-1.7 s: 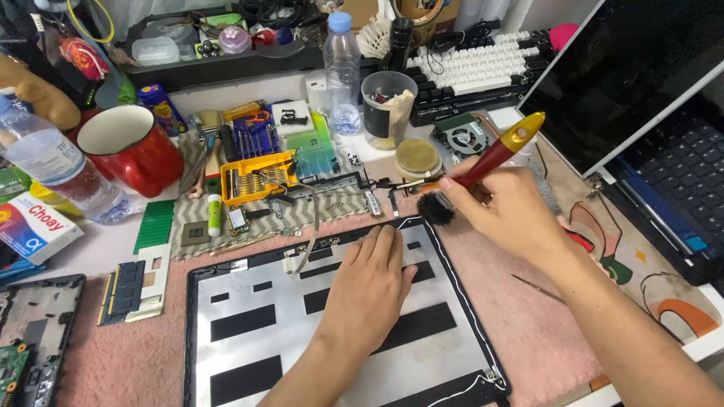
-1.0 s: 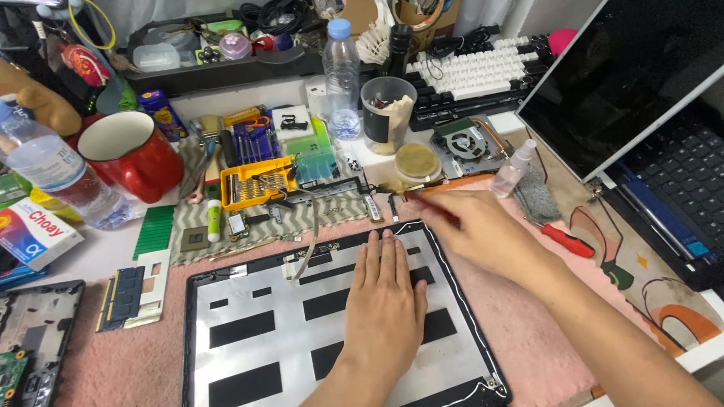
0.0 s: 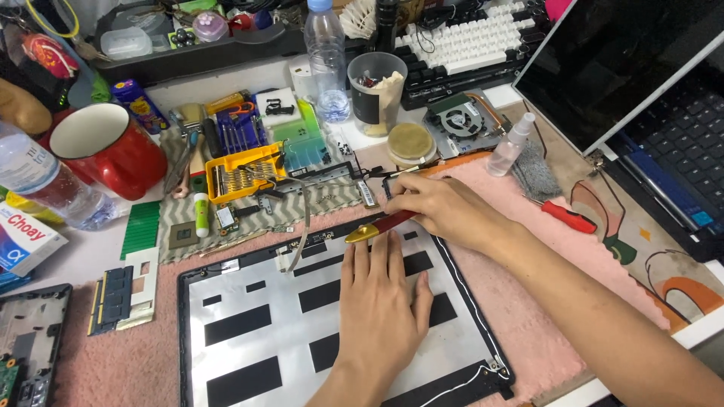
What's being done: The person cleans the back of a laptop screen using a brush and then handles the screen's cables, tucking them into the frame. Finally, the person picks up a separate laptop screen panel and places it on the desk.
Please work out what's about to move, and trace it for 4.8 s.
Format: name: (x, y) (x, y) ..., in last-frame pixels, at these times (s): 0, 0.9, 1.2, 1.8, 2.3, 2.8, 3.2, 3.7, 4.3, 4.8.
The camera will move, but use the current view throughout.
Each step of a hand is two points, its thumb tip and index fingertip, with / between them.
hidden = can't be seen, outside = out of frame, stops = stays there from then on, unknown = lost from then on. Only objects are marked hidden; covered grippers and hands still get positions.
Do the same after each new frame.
red and gold handled brush with black bristles: (390, 222) (408, 235) (471, 156) (450, 160) (397, 176) (482, 118) (495, 148) (466, 156) (426, 182) (435, 186)
left hand: (426, 275)/(394, 234) (431, 269)/(398, 222) (434, 264)/(396, 224) (428, 279)/(408, 239) (442, 282)/(411, 264) (421, 260)/(418, 236) (456, 266)/(389, 222) (444, 265)/(388, 227) (425, 256)/(389, 216) (415, 256)/(387, 224)
right hand: (413, 214)/(387, 211) (428, 222)/(381, 218) (432, 162)/(415, 168) (392, 191)/(390, 181) (373, 205)/(372, 204) (424, 145)/(421, 143) (436, 175)/(433, 166) (411, 186)/(408, 177) (406, 204)/(398, 200) (418, 218)/(432, 234)

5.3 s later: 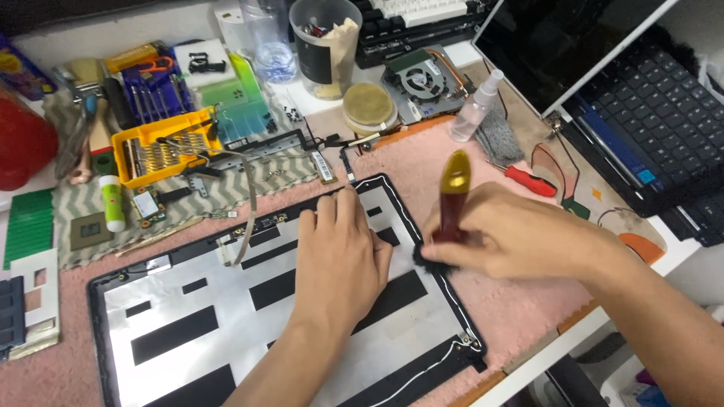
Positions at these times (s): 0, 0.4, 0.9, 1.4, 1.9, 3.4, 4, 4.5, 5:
red and gold handled brush with black bristles: (449, 215) (450, 232) (458, 221) (535, 305) (523, 319) (459, 337) (512, 347) (449, 370) (522, 288)
left hand: (378, 234)/(355, 222) (375, 231)/(354, 210) (373, 231)/(352, 215) (379, 232)/(350, 198) (379, 232)/(351, 215) stops
right hand: (426, 255)/(441, 267) (430, 250)/(410, 243) (432, 267)/(431, 253) (490, 333)/(487, 331) (498, 354)/(493, 350) (453, 389)/(460, 392) (449, 373)/(432, 362) (418, 403)/outside (460, 324)/(443, 293)

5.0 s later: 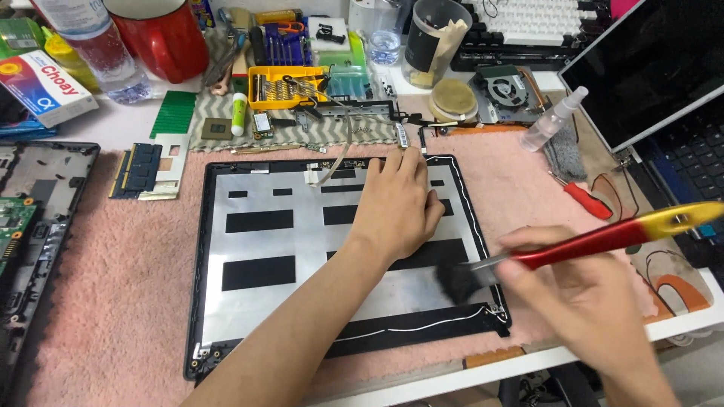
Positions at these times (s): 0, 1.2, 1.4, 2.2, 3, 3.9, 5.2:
red and gold handled brush with black bristles: (571, 248) (576, 290) (656, 281) (604, 280) (346, 180) (215, 165) (222, 308)
left hand: (437, 195)/(418, 176) (437, 196)/(417, 175) (438, 196)/(420, 170) (421, 195)/(424, 166) outside/(192, 366) (184, 372)/(177, 346) (164, 403)/(113, 325)
right hand: (506, 269)/(496, 243) (525, 300)/(513, 280) (573, 276)/(575, 254) (584, 303)/(560, 304) (287, 220)/(283, 196) (187, 217)/(192, 213) (189, 369)/(191, 360)

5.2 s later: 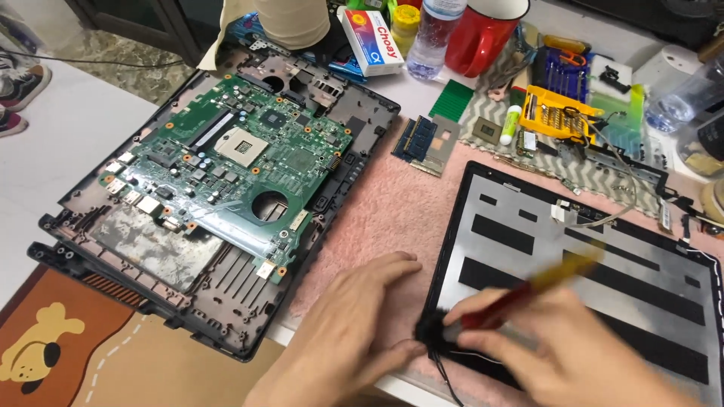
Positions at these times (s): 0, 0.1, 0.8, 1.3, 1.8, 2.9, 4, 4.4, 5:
red and gold handled brush with black bristles: (507, 303) (547, 260) (506, 221) (512, 357) (566, 352) outside outside outside outside
left hand: (428, 353)/(416, 268) (426, 347)/(415, 266) (425, 351)/(417, 268) (428, 347)/(427, 278) (431, 353)/(443, 331) (423, 342)/(444, 329) (433, 356)/(447, 333) (430, 355)/(451, 335) (422, 340)/(435, 332)
right hand: (463, 339)/(448, 328) (483, 305)/(465, 292) (491, 234)/(476, 217) (480, 371)/(467, 366) (521, 359)/(498, 344) outside outside outside outside

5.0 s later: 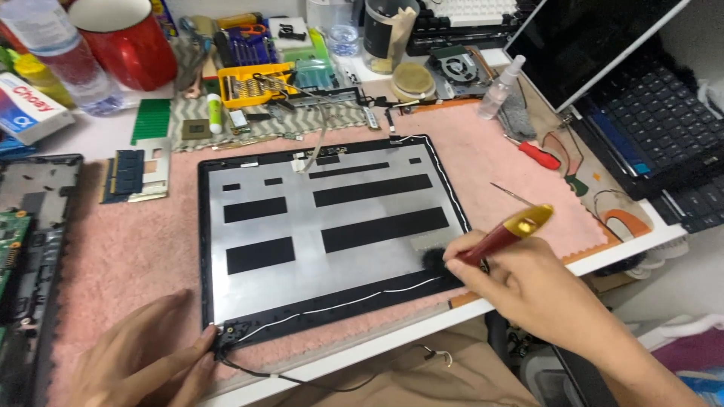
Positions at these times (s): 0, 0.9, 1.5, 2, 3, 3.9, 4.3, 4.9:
red and gold handled brush with black bristles: (491, 242) (471, 179) (230, 142) (276, 134) (365, 252) (252, 302) (365, 238) (379, 199)
left hand: (206, 354)/(214, 338) (220, 330)/(220, 309) (220, 252)/(153, 174) (212, 250)/(167, 177) (194, 240)/(194, 208) (203, 241)/(186, 195) (202, 240)/(189, 196) (212, 239)/(197, 191)
right hand: (455, 267)/(453, 273) (423, 209)/(405, 201) (212, 168)/(198, 161) (252, 172)/(260, 166) (343, 301)/(340, 295) (212, 324)/(181, 328) (338, 261)/(314, 267) (351, 230)/(345, 227)

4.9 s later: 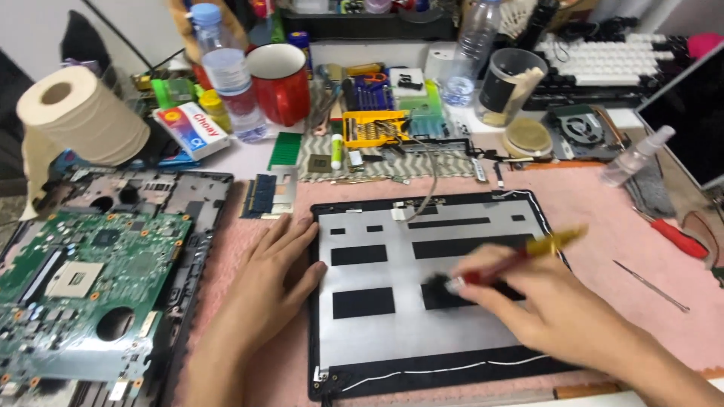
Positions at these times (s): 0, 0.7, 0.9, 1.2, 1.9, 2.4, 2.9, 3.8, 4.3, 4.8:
red and gold handled brush with black bristles: (500, 267) (527, 220) (376, 239) (546, 231) (395, 210) (582, 181) (552, 182) (632, 202) (602, 223) (643, 216)
left hand: (324, 269)/(318, 222) (321, 266)/(320, 224) (316, 262)/(322, 221) (319, 266)/(319, 224) (315, 264)/(310, 212) (314, 265)/(311, 214) (311, 269)/(308, 217) (528, 245)/(522, 207) (534, 239)/(522, 208) (534, 234)/(528, 206)
right hand: (466, 293)/(457, 287) (469, 253)/(466, 242) (333, 269)/(342, 263) (495, 255)/(494, 254) (363, 232)/(362, 237) (547, 200)/(550, 212) (524, 201)/(524, 214) (595, 195)/(585, 167) (579, 229)/(561, 228) (600, 212)/(584, 195)

